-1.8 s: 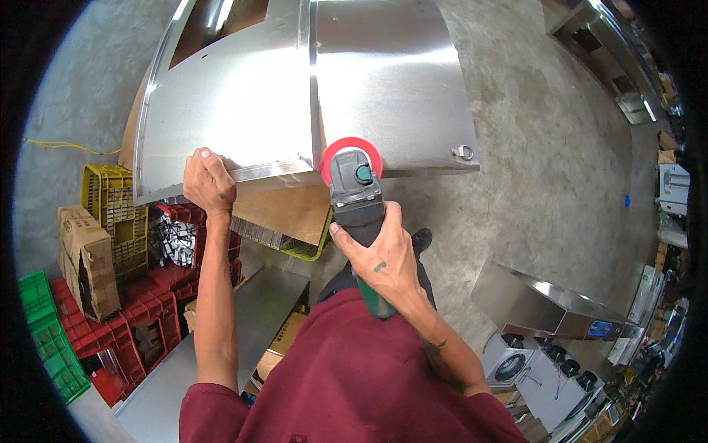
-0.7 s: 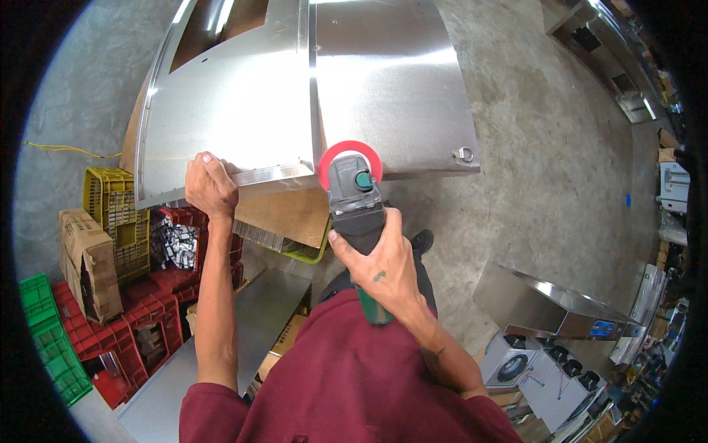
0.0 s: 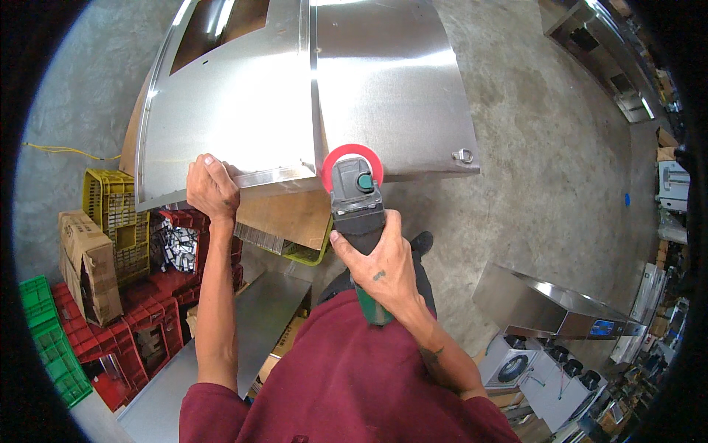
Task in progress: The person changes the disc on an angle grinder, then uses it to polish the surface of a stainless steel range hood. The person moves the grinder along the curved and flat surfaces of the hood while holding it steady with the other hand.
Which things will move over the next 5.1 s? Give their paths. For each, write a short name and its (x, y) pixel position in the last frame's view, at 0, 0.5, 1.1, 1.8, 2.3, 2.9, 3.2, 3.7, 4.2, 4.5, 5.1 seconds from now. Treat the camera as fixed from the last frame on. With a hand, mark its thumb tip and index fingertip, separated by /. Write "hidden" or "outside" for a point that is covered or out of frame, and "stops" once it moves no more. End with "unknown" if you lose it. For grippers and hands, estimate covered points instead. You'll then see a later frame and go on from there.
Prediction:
green and black angle grinder with red disc: (361, 228) (360, 226) (357, 233) (498, 203) (530, 174) (536, 168) (536, 170) (456, 220) (409, 230) stops
left hand: (208, 158)/(220, 173) (209, 159)/(219, 173) (208, 165)/(218, 179) (272, 187)/(265, 169) (300, 184)/(283, 168) (274, 170)/(281, 173) (314, 190)/(289, 171) (223, 157)/(207, 146) (231, 157)/(215, 137) (231, 158)/(217, 137) unknown
right hand: (335, 238)/(370, 223) (336, 235)/(372, 220) (332, 244)/(368, 227) (491, 200)/(496, 196) (528, 168)/(527, 169) (530, 166)/(531, 163) (530, 174)/(530, 163) (445, 260)/(462, 205) (402, 262)/(423, 213) (402, 256)/(421, 208) (400, 260)/(420, 205)

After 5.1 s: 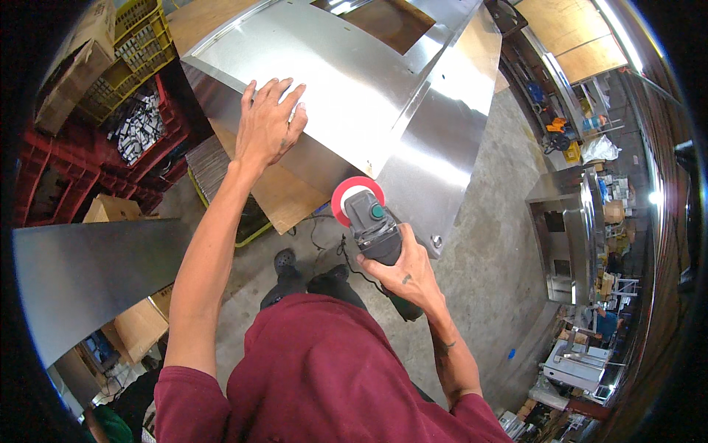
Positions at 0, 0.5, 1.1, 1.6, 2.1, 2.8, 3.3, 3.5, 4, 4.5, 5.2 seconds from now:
green and black angle grinder with red disc: (379, 243) (376, 244) (379, 242) (351, 231) (364, 237) (382, 249) (381, 246) (381, 243) (380, 243) (390, 240) (387, 240)
right hand: (362, 259)/(389, 236) (360, 259)/(384, 239) (361, 259)/(387, 235) (346, 257)/(370, 236) (358, 265)/(383, 241) (371, 269)/(390, 247) (368, 266)/(388, 244) (368, 264)/(387, 240) (367, 261)/(388, 240) (375, 263)/(397, 240) (373, 262)/(395, 240)

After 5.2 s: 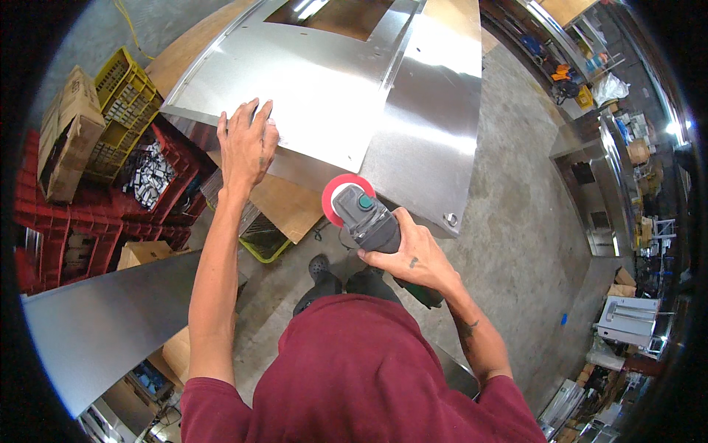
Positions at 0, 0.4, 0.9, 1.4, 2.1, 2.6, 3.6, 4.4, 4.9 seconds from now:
green and black angle grinder with red disc: (378, 233) (375, 235) (441, 227) (478, 275) (499, 283) (496, 279) (532, 233) (535, 224) (525, 207)
left hand: (269, 125)/(267, 103) (273, 126)/(270, 101) (272, 129)/(268, 108) (339, 179)/(334, 155) (442, 325)/(467, 286) (432, 312)/(442, 279) (331, 172)/(286, 182) (221, 185)/(206, 189) (397, 309)/(378, 318)
right hand: (364, 257)/(390, 230) (362, 255)/(384, 232) (423, 245)/(446, 217) (465, 273)/(474, 266) (525, 266)/(504, 267) (522, 263)/(501, 268) (539, 214)/(530, 222) (539, 208)/(530, 212) (527, 195)/(517, 189)

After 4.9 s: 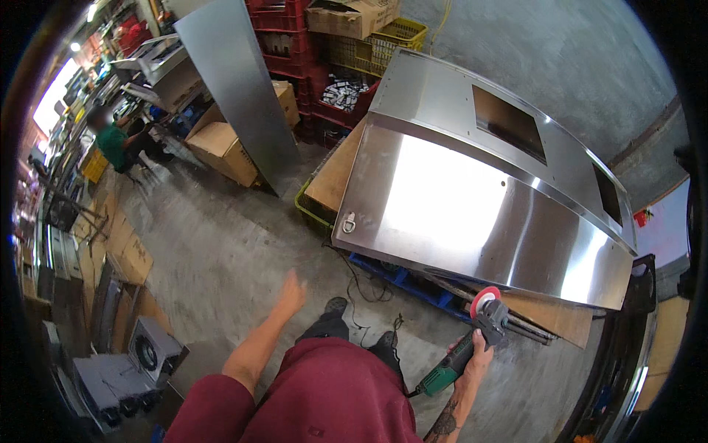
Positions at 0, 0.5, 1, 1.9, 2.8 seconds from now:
green and black angle grinder with red disc: (465, 347) (500, 341) (503, 320) (366, 261) (320, 246)
left hand: (306, 284)/(293, 271) (348, 322)/(342, 321) (496, 361)/(494, 334) (367, 316)/(349, 281) (319, 303)/(312, 272)
right hand: (478, 331)/(478, 330) (514, 325)/(508, 323) (510, 311)/(500, 306) (481, 269)/(500, 265) (457, 249)/(440, 258)

